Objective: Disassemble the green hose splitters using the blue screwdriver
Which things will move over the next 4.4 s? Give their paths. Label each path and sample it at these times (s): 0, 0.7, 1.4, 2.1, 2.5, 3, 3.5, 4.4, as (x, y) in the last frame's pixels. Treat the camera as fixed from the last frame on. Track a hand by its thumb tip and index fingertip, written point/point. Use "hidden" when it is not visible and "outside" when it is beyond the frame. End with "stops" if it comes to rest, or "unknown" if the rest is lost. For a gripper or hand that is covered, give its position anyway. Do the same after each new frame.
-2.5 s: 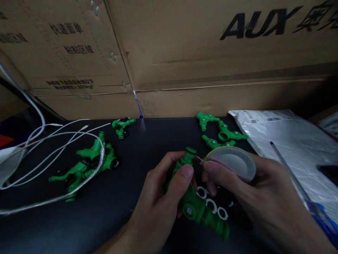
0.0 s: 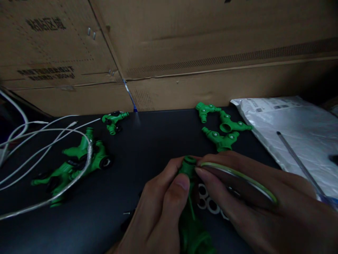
green hose splitter: (190, 215) hidden (189, 223) (174, 216) hidden hidden hidden hidden
round pin badge: (239, 181) (243, 198) (243, 200) (241, 212) (238, 222) hidden hidden hidden
left hand: (184, 176)/(185, 161) (192, 170)/(193, 158) (198, 167)/(207, 163) (181, 148)/(186, 159) (166, 135)/(175, 151) (168, 135)/(174, 153) (204, 165)/(204, 173) (312, 193)/(283, 191)
right hand: (197, 177)/(185, 170) (209, 190)/(187, 185) (225, 237)/(218, 180) unknown

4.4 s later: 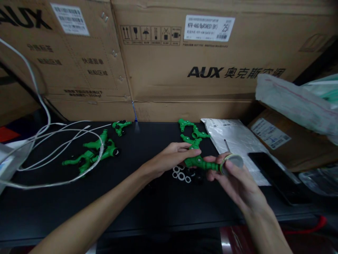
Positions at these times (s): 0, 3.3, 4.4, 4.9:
green hose splitter: (198, 162) (180, 129) stops
round pin badge: (232, 164) (212, 182) stops
blue screwdriver: hidden (191, 139) (188, 136) (179, 139)
left hand: (203, 150)/(203, 155) (123, 136)/(122, 127) (149, 138)/(153, 136) (150, 158)/(156, 156)
right hand: (227, 160)/(221, 163) (187, 139)/(189, 150) (189, 133)/(187, 141) (181, 138)/(177, 146)

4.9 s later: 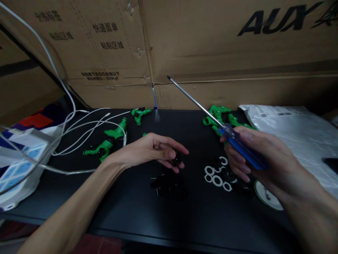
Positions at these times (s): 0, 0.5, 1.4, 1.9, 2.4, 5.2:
blue screwdriver: (230, 134) (226, 136) (222, 140) (222, 143) (243, 127) hidden
green hose splitter with black knobs: (140, 148) (140, 148) (140, 148) (141, 142) (176, 150) (176, 158)
left hand: (181, 157)/(188, 154) (178, 173)/(185, 164) (188, 179)/(200, 184) (159, 143)/(149, 125) (182, 157)/(187, 141) unknown
right hand: (237, 132)/(225, 144) (233, 135)/(222, 146) (228, 139)/(220, 151) (228, 143)/(222, 159) (248, 131)/(246, 129) unknown

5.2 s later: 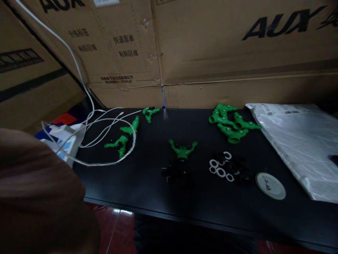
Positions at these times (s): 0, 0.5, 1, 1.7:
blue screwdriver: hidden hidden (246, 75) (226, 87)
green hose splitter with black knobs: (183, 151) (183, 151) (190, 152) (193, 151)

